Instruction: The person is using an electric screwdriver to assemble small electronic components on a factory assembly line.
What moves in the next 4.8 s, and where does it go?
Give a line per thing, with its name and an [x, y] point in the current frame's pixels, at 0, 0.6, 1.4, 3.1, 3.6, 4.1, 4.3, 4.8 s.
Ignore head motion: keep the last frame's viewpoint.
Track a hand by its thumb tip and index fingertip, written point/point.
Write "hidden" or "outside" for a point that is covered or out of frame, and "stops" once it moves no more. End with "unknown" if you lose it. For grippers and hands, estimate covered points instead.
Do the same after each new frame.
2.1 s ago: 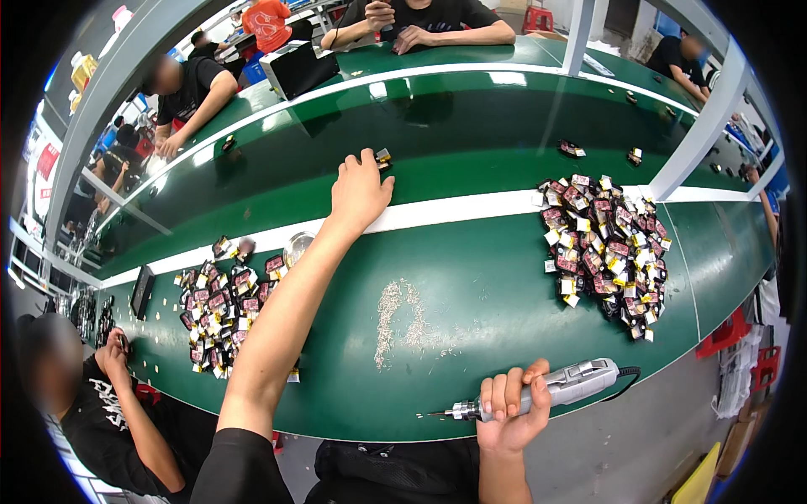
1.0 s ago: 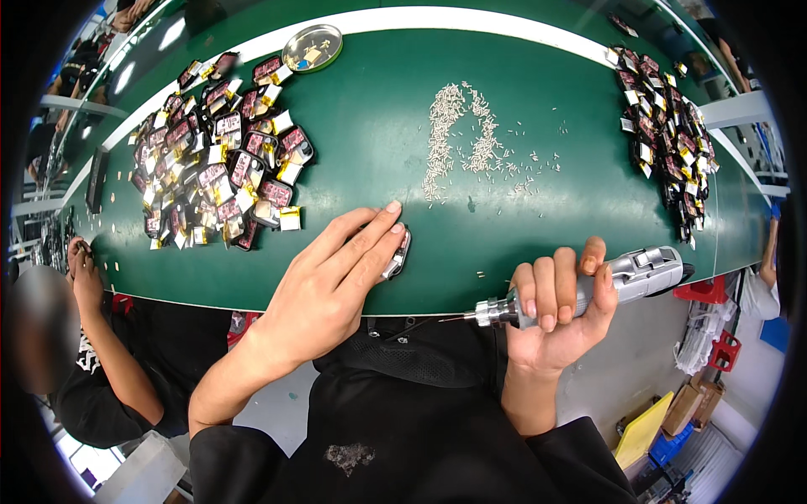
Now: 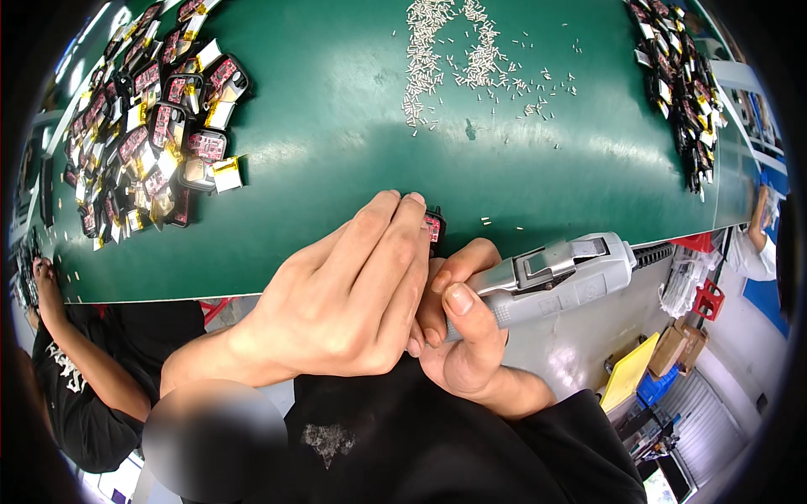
silver electric screwdriver: [520, 290] [615, 254] [617, 232] [651, 235] [676, 273] [673, 270] [673, 276] [683, 239]
tiny silver screw: hidden hidden hidden hidden [496, 266] [504, 264] [506, 263] [547, 231]
left hand: [384, 264]/[408, 220] [380, 276]/[401, 230] [387, 270]/[405, 223] [413, 165]/[419, 170] [488, 256]/[497, 256] [499, 256]/[503, 262] [499, 260]/[495, 264] [483, 191]/[506, 170]
right hand: [450, 292]/[450, 279] [735, 265]/[688, 235] [628, 180]/[575, 177] [672, 224]/[659, 228] [747, 267]/[737, 262] [747, 263]/[738, 257] [746, 273]/[736, 268] [732, 235]/[722, 228]

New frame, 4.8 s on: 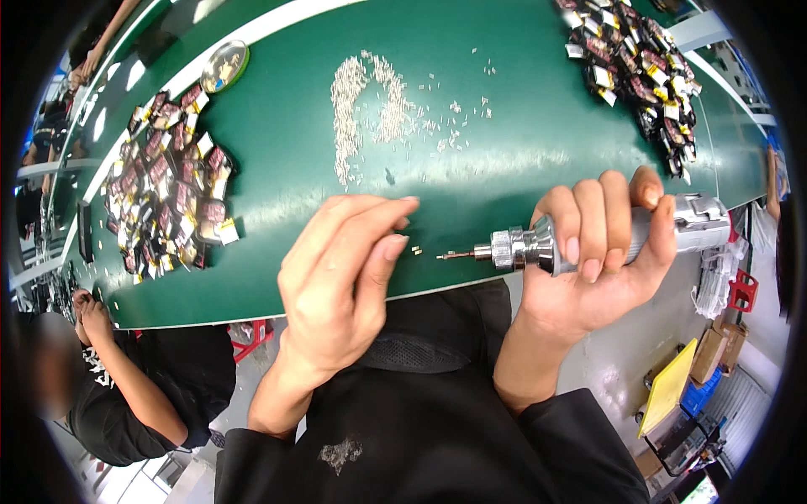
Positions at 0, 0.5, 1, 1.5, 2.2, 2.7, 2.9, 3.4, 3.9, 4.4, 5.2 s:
silver electric screwdriver: [605, 237] [591, 227] [602, 235] [621, 300] [626, 293] [681, 250] [675, 242] [677, 243] [690, 251] [627, 228] [631, 232]
small black module with red circuit board: outside outside outside [585, 247] [570, 248] [555, 254] [551, 256] [560, 252] [515, 234] hidden hidden
tiny silver screw: [441, 257] [421, 265] [464, 274] hidden hidden [588, 238] [582, 234] hidden hidden hidden hidden
left hand: [396, 233]/[402, 214] outside outside [513, 252]/[560, 227] [516, 264]/[542, 233] [501, 267]/[539, 237] [502, 267]/[538, 237] [506, 265]/[539, 238] [477, 266]/[501, 221] [244, 142]/[240, 104] [335, 89]/[336, 80]
right hand: [675, 214]/[653, 210] [595, 201]/[582, 206] [594, 223]/[584, 224] [615, 292]/[605, 292] [616, 289]/[603, 287] [727, 248]/[699, 233] [720, 240]/[693, 229] [704, 240]/[676, 234] [714, 251]/[698, 231] [651, 212]/[636, 207] [646, 213]/[632, 216]

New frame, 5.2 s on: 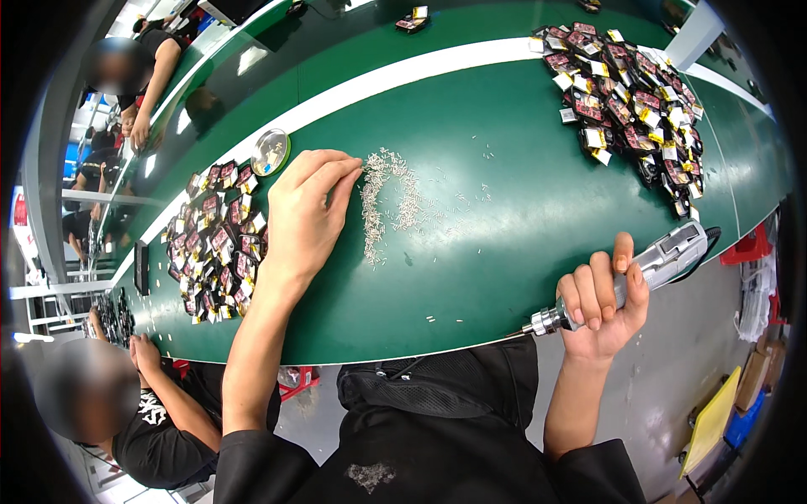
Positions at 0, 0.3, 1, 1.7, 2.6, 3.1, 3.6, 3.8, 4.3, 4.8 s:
silver electric screwdriver: [624, 282] [623, 287] [608, 329] [615, 329] [611, 326] [610, 310] [629, 286] [623, 276] [626, 280] [624, 334]
small black module with red circuit board: [411, 20] [411, 20] [411, 20] [411, 20] [411, 20] [411, 20] [411, 20] [411, 20] [330, 39] [550, 273]
tiny silver screw: [363, 165] [407, 255] [477, 330] [486, 325] [488, 319] [500, 323] [506, 306] [499, 301] [502, 312] [508, 378]
left hand: [356, 173]/[355, 166] [395, 249]/[395, 251] [468, 325]/[485, 323] [474, 312]/[495, 322] [478, 319]/[495, 316] [488, 321]/[498, 320] [359, 188]/[364, 194] [300, 83]/[300, 69] [333, 66]/[332, 50] [517, 286]/[557, 260]
right hand: [639, 262]/[625, 267] [645, 259]/[631, 263] [689, 303]/[668, 300] [690, 305]/[669, 300] [686, 306]/[667, 300] [680, 279]/[657, 278] [654, 257]/[640, 258] [642, 250]/[630, 254] [637, 255]/[626, 258] [638, 317]/[626, 320]

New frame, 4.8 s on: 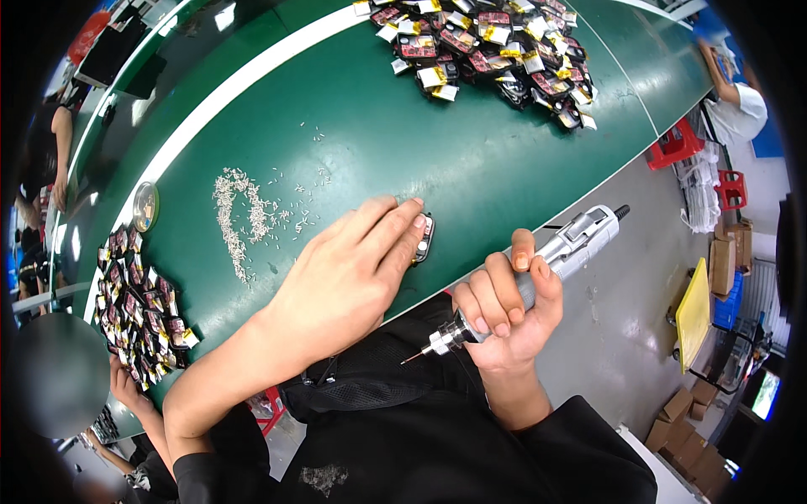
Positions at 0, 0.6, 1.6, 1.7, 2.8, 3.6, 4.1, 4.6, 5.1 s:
silver electric screwdriver: [527, 280] [506, 288] [548, 228] [545, 227] [565, 225] [499, 224] [495, 225] [446, 313] [416, 319]
small black module with red circuit board: [422, 238] [436, 259] [431, 266] [432, 266] [391, 282] hidden hidden hidden hidden
tiny silver screw: [403, 363] hidden [434, 252] [432, 252] hidden hidden hidden hidden hidden
left hand: [390, 263]/[422, 222] [401, 281]/[424, 247] [401, 293]/[418, 254] [402, 294]/[417, 254] [381, 316]/[382, 273] [218, 216]/[213, 204] [208, 268]/[207, 272] [312, 349]/[311, 343] [310, 353]/[326, 355]
right hand: [540, 256]/[525, 264] [475, 281]/[466, 284] [630, 185]/[579, 191] [626, 183]/[574, 187] [610, 216]/[579, 198] [510, 188]/[495, 199] [506, 191]/[490, 202] [541, 246]/[491, 260] [511, 264]/[445, 274]

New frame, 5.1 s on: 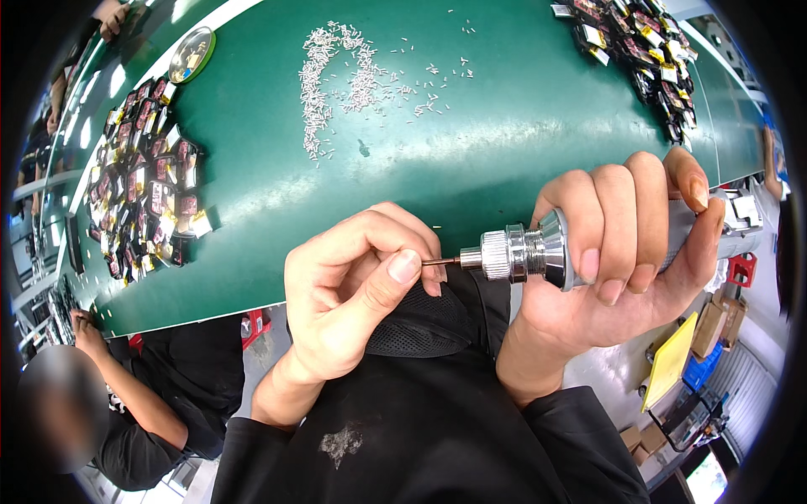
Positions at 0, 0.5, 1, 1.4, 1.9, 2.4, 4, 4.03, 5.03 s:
silver electric screwdriver: [618, 242] [630, 196] [626, 193] [625, 182] [638, 217] [619, 253] [675, 191] [677, 190] [614, 187]
small black module with red circuit board: outside outside outside outside [555, 120] [565, 191] [538, 219] [541, 216] hidden
tiny silver screw: [422, 263] [451, 218] [477, 211] [479, 214] [513, 268] [513, 302] hidden hidden hidden
left hand: [414, 263]/[429, 271] [411, 208]/[424, 185] outside outside [471, 133]/[528, 97] [505, 201]/[546, 170] [485, 229]/[526, 196] [483, 229]/[526, 195] [194, 148]/[182, 109]
right hand: [730, 214]/[705, 198] [701, 166]/[681, 157] [642, 163]/[630, 166] [631, 153]/[618, 159] [649, 204]/[634, 204] [615, 237]/[601, 244] [727, 179]/[687, 180] [727, 182]/[686, 179] [629, 160]/[609, 163]

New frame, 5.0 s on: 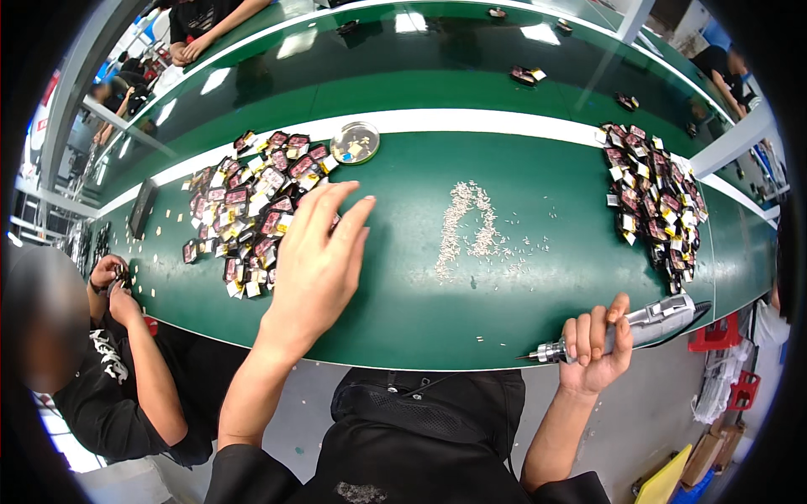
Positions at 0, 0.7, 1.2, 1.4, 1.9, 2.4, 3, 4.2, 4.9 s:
silver electric screwdriver: [618, 334] [619, 340] [619, 339] [618, 344] [620, 338] [621, 345] [609, 366] [624, 345] [626, 338]
small black module with red circuit board: [527, 76] [527, 76] [527, 76] [527, 76] [527, 76] [527, 76] [527, 76] [527, 76] [466, 67]
tiny silver screw: hidden hidden hidden hidden [446, 209] [475, 287] [494, 366] [520, 352] [531, 358]
left hand: [357, 229]/[366, 198] [443, 204]/[442, 201] [433, 208]/[426, 212] [441, 221]/[441, 216] [434, 215]/[440, 209] [463, 287]/[463, 281] [490, 346]/[489, 370] [383, 146]/[396, 128] [447, 86]/[446, 71]
right hand: [630, 317]/[618, 319] [633, 323]/[622, 325] [633, 321]/[622, 325] [632, 325]/[622, 329] [632, 320]/[622, 322] [641, 324]/[630, 326] [675, 349]/[658, 345] [641, 323]/[632, 325] [627, 320]/[617, 321]

